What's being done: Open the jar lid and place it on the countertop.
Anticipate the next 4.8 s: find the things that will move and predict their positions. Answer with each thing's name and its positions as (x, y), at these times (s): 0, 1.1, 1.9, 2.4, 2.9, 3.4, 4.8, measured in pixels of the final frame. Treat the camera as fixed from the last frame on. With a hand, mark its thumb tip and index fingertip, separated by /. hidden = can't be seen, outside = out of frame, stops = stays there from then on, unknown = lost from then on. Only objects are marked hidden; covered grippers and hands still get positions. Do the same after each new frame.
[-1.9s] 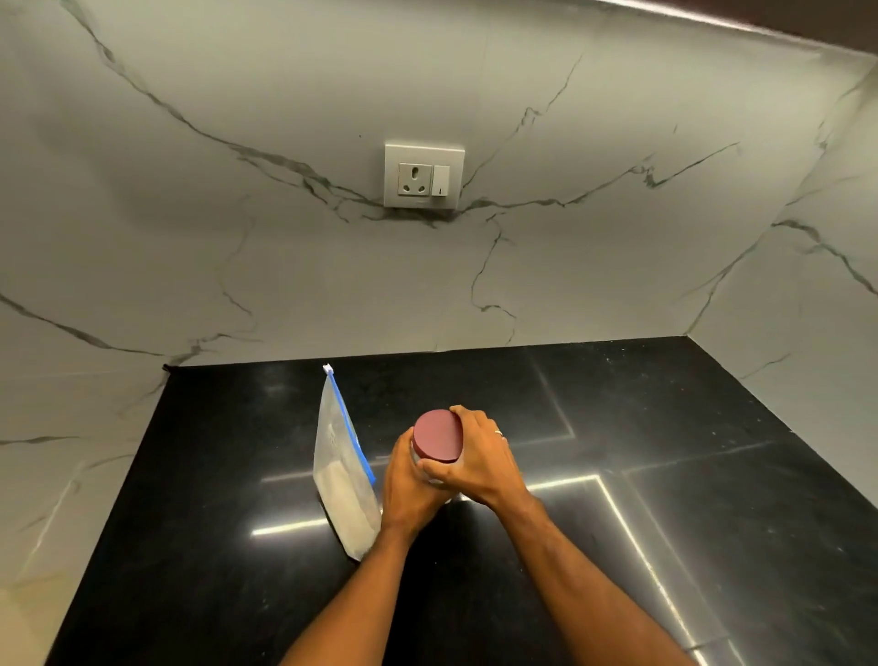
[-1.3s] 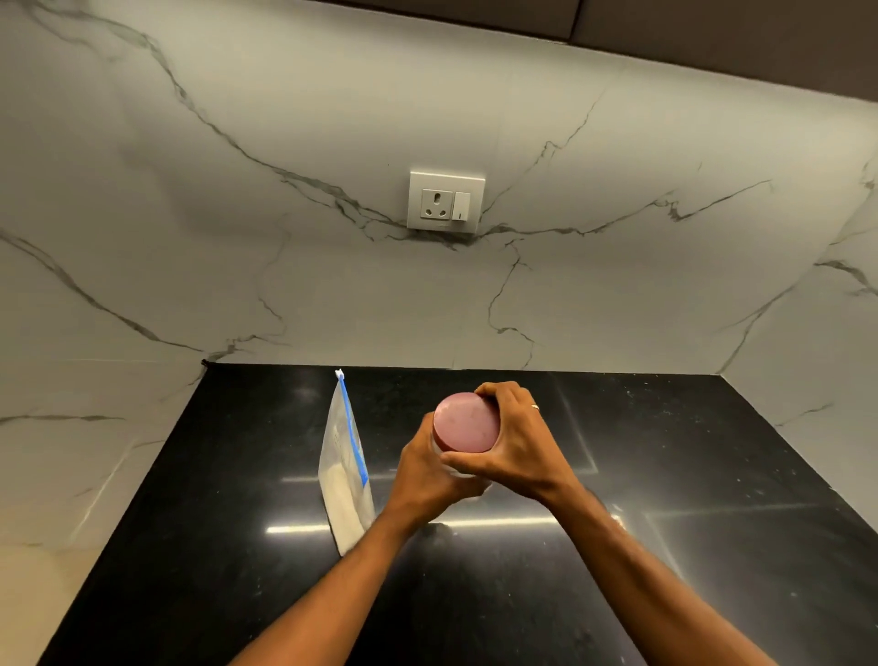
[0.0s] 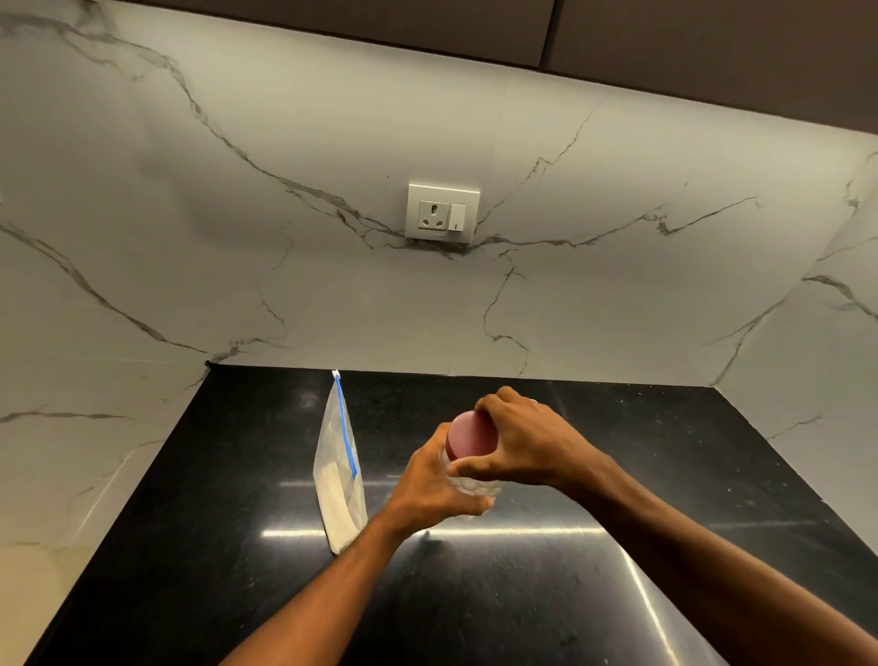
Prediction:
right hand: (455, 467)/(473, 404) (454, 462)/(474, 402) (460, 463)/(460, 385) (457, 455)/(467, 382) (453, 466)/(460, 390) (459, 464)/(473, 400) (457, 466)/(458, 397)

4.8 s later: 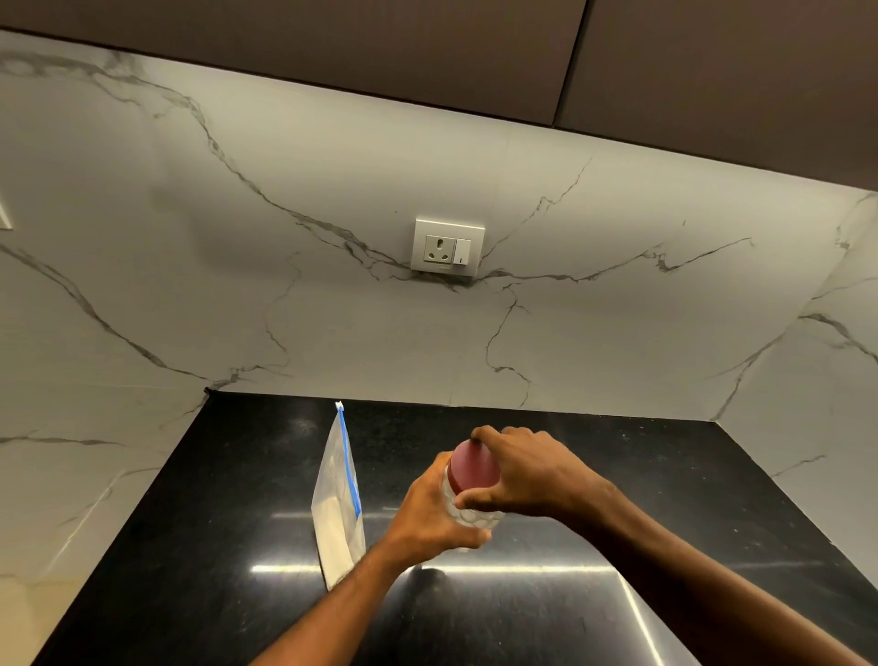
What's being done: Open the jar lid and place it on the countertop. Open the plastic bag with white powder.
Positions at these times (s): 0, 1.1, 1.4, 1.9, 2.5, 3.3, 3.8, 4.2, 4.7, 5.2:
clear textured jar: (471, 512) (469, 509) (471, 509) (468, 498) (441, 494) (424, 517) (425, 516) (425, 518) stops
round red jar lid: (475, 467) (478, 467) (480, 476) (479, 453) (516, 471) (475, 539) (472, 538) stops
left hand: (497, 528)/(472, 456) (497, 527)/(472, 458) (494, 530)/(471, 461) (490, 528)/(469, 463) (464, 535)/(431, 472) (451, 554)/(413, 490) (448, 555)/(414, 494) (442, 556)/(400, 489) (449, 562)/(419, 489) (331, 415)/(321, 387)
right hand: (462, 506)/(463, 432) (467, 506)/(457, 425) (490, 528)/(439, 455) (482, 494)/(446, 430) (493, 491)/(534, 446) (456, 563)/(502, 516) (454, 559)/(495, 522) (454, 562)/(493, 524) (470, 514)/(512, 473) (369, 416)/(380, 395)

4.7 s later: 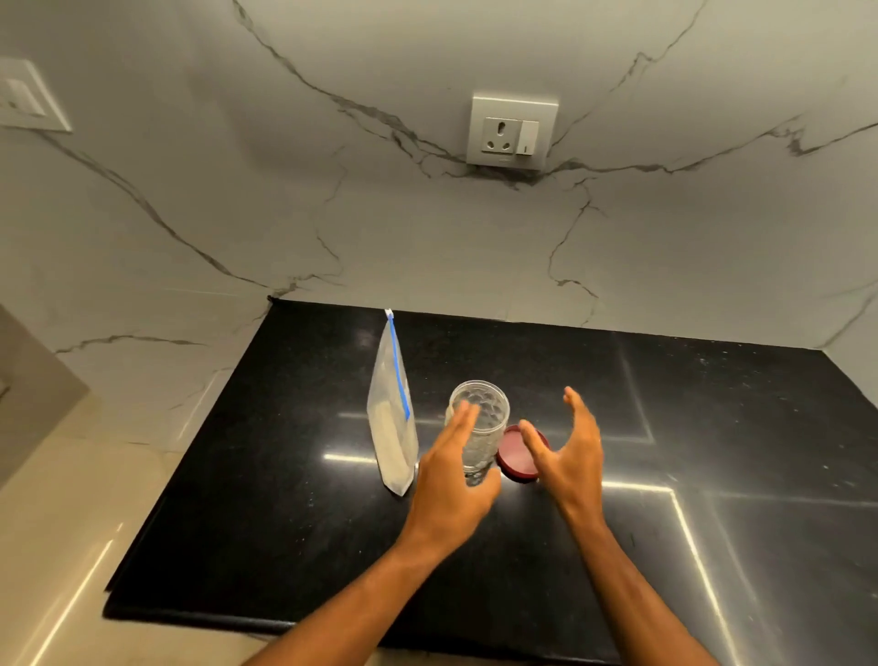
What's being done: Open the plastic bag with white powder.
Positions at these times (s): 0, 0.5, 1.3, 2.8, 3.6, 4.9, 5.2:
blue-zip plastic bag of white powder: (391, 406) (391, 406) (404, 374) (422, 286) (435, 250) (569, 309) (600, 279)
left hand: (497, 468)/(469, 398) (380, 321)/(369, 292) (361, 301)/(372, 299) (388, 173)/(392, 173) (361, 136)/(370, 132) (647, 212)/(639, 207) (678, 170)/(663, 172)
right hand: (521, 426)/(569, 389) (417, 322)/(430, 301) (397, 325)/(402, 321) (459, 201)/(468, 201) (551, 196)/(557, 191) (664, 209)/(665, 197) (708, 361)/(663, 321)

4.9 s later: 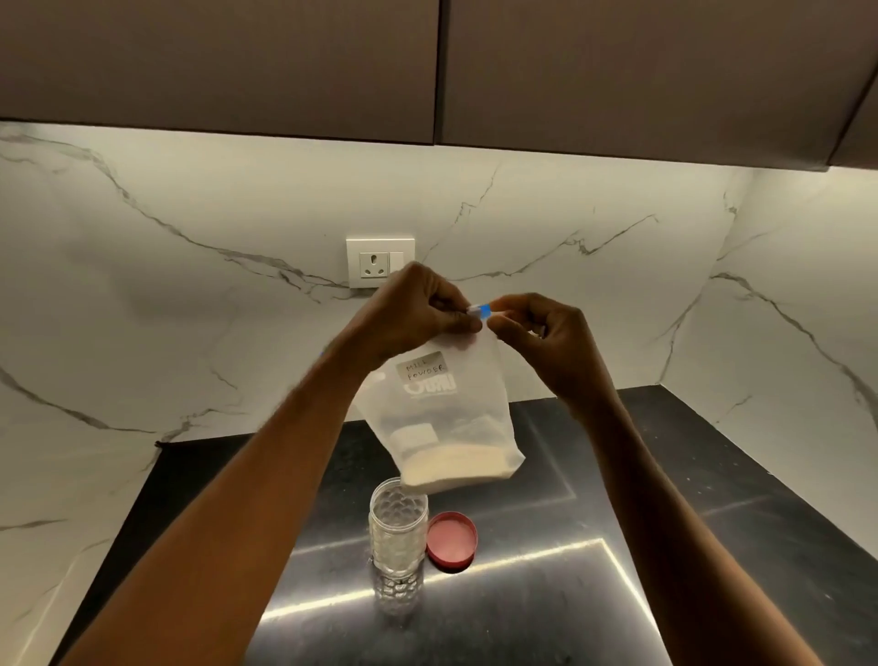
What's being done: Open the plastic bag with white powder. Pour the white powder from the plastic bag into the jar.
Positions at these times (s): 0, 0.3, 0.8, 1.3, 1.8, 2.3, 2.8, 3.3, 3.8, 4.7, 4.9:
blue-zip plastic bag of white powder: (442, 401) (459, 374) (465, 388) (484, 398) (473, 424) (451, 421) (437, 413) (426, 429) (426, 433) (437, 429) (435, 426)
left hand: (479, 321)/(475, 316) (490, 292)/(483, 292) (472, 307)/(469, 313) (423, 341)/(427, 338) (394, 392)/(398, 387) (367, 406)/(373, 398) (347, 414)/(354, 406) (341, 430)/(345, 421) (343, 435)/(348, 426) (351, 427)/(356, 419) (350, 425)/(355, 417)
right hand: (487, 319)/(490, 308) (554, 418)/(526, 392) (504, 431)/(495, 407) (532, 404)/(529, 387) (514, 417)/(524, 385) (496, 409)/(497, 378) (479, 396)/(479, 373) (467, 410)/(468, 395) (468, 414)/(467, 398) (480, 410)/(477, 391) (479, 407)/(476, 390)

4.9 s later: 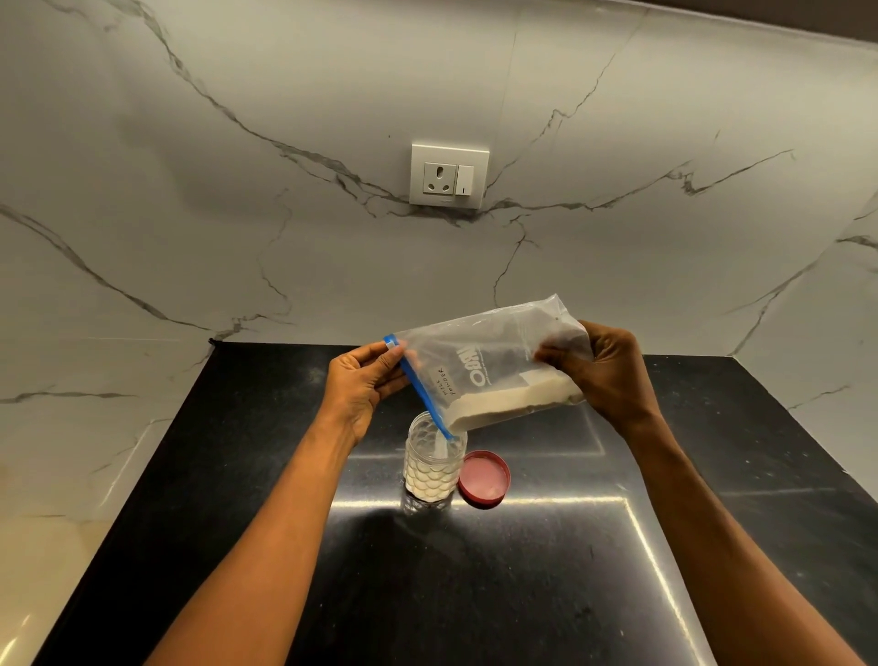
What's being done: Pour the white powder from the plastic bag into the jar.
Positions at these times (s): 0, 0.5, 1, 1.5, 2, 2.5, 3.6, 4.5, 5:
right hand: (543, 352)/(542, 333) (543, 349)/(543, 333) (540, 348)/(542, 333) (551, 345)/(539, 339) (550, 350)/(545, 339) (550, 350)/(549, 340) (545, 338)/(546, 335) (544, 333)/(543, 328) (548, 329)/(542, 329)

